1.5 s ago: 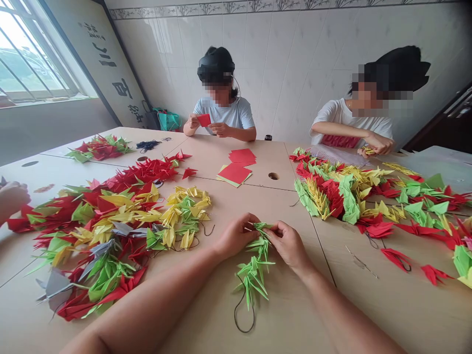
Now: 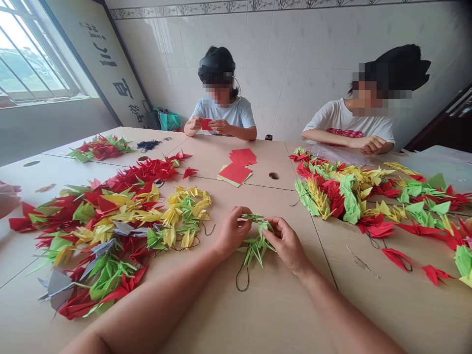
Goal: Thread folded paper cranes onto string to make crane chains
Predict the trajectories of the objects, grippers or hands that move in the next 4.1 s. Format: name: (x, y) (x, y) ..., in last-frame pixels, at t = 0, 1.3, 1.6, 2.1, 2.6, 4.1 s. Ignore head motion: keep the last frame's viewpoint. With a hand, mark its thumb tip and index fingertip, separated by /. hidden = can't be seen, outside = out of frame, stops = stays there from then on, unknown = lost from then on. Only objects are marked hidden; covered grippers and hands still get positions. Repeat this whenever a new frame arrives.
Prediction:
left hand: (251, 222)/(253, 218) (244, 220)/(245, 216) (245, 219)/(244, 213) stops

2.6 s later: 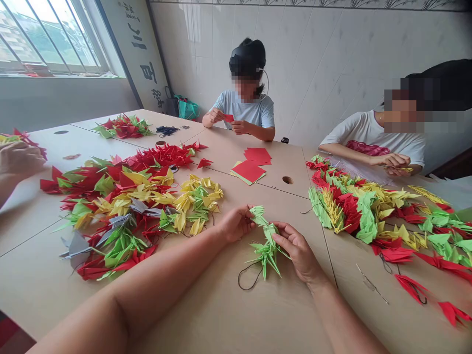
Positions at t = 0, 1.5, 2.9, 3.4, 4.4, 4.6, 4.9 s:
green paper crane chain: (266, 242) (267, 239) (267, 243) (271, 245) (275, 234) (276, 232) (277, 231)
left hand: (254, 217)/(257, 209) (263, 214)/(258, 210) (265, 220)/(264, 215) (270, 236)/(270, 224) (269, 221)/(261, 214) (267, 219)/(259, 212) (265, 218)/(258, 210)
right hand: (273, 233)/(269, 225) (273, 231)/(274, 223) (272, 233)/(271, 233) (273, 232)/(271, 232) (283, 226)/(279, 220) (286, 224)/(282, 222) (287, 224)/(284, 224)

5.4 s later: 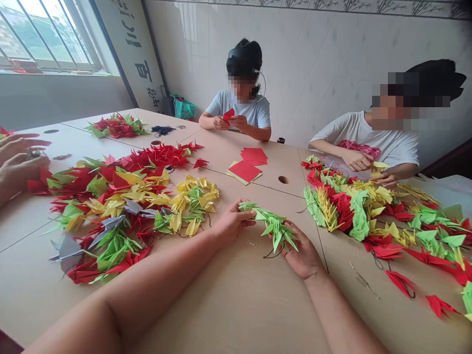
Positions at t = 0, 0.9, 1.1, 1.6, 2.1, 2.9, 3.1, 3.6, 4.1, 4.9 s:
green paper crane chain: (272, 224) (272, 238) (267, 239) (270, 244) (270, 244) (270, 247) (269, 247) (272, 248) (274, 250) (268, 244)
left hand: (257, 213)/(250, 206) (256, 211)/(250, 206) (259, 213)/(253, 207) (268, 225)/(261, 219) (265, 220)/(261, 216) (264, 217)/(264, 218) (264, 217)/(264, 219) (265, 217)/(269, 221) (269, 227)/(266, 225) (264, 218)/(258, 220)
right hand: (287, 222)/(283, 221) (280, 232)/(276, 225) (275, 232)/(269, 218) (272, 227)/(272, 228) (269, 231)/(271, 231) (269, 231)/(271, 229) (267, 233)/(268, 231) (273, 228)/(272, 220) (271, 230)/(270, 227) (272, 229)/(271, 221)

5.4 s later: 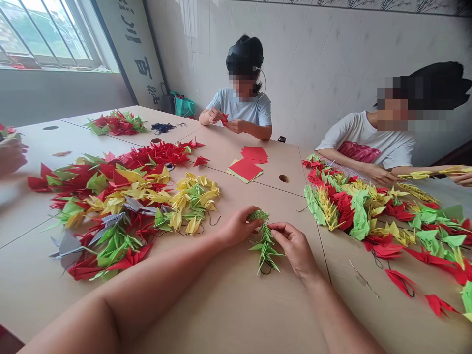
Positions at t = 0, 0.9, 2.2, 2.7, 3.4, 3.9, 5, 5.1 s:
green paper crane chain: (265, 240) (271, 245) (274, 233) (259, 239) (260, 239) (259, 241) (265, 242) (265, 241)
left hand: (266, 220)/(264, 220) (268, 234)/(264, 229) (260, 213)/(257, 209) (268, 225)/(263, 220) (267, 221)/(264, 215) (267, 224)/(266, 221) (272, 231)/(268, 230) (270, 226)/(265, 229)
right hand: (270, 230)/(269, 227) (274, 225)/(271, 227) (287, 221)/(285, 224) (271, 229)/(271, 218) (272, 230)/(269, 224) (273, 229)/(270, 228) (270, 227)/(272, 222) (272, 226)/(276, 218)

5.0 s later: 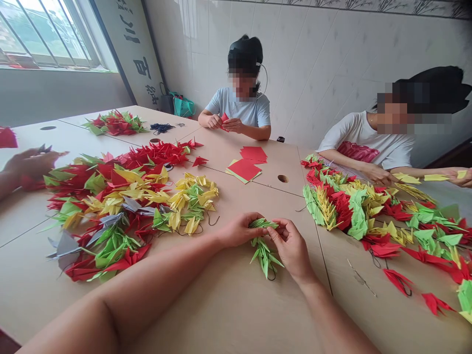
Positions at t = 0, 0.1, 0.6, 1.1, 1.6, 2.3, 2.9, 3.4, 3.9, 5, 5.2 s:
green paper crane chain: (263, 242) (264, 241) (264, 234) (271, 226) (278, 227) (274, 225) (257, 221) (257, 230) stops
left hand: (270, 231)/(267, 230) (269, 226)/(264, 229) (266, 221)/(261, 222) (267, 220)/(263, 218) (258, 227)/(263, 220) (259, 213)/(257, 211) (258, 216)/(258, 211) (262, 225)/(264, 221) (265, 222)/(261, 220) (265, 221)/(259, 222) (262, 219)/(258, 220)
right hand: (269, 228)/(271, 222) (271, 226)/(275, 218) (266, 232)/(265, 234) (281, 223)/(281, 223) (285, 223)/(288, 220) (282, 224)/(284, 220) (267, 229)/(264, 225) (264, 232)/(267, 216) (266, 231)/(269, 231) (276, 224)/(273, 220) (266, 232)/(267, 224)

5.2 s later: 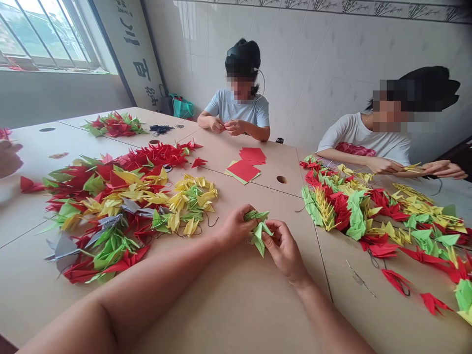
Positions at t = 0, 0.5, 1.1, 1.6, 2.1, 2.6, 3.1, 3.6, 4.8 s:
green paper crane chain: (258, 229) (267, 230) (268, 227) (259, 227) (264, 233) (267, 236) (257, 220) (257, 221) (261, 230)
left hand: (261, 220)/(257, 221) (260, 223)/(258, 222) (262, 221)/(258, 217) (262, 220)/(257, 215) (260, 234)/(266, 224) (267, 231)/(264, 229) (262, 213)/(254, 215) (262, 216)/(254, 218) (268, 240)/(261, 231)
right hand: (265, 232)/(266, 225) (277, 226)/(277, 223) (281, 225)/(282, 220) (269, 230)/(269, 226) (268, 228)/(269, 230) (267, 229)/(267, 232) (265, 233)/(267, 220) (263, 233)/(261, 229) (271, 231)/(265, 230)

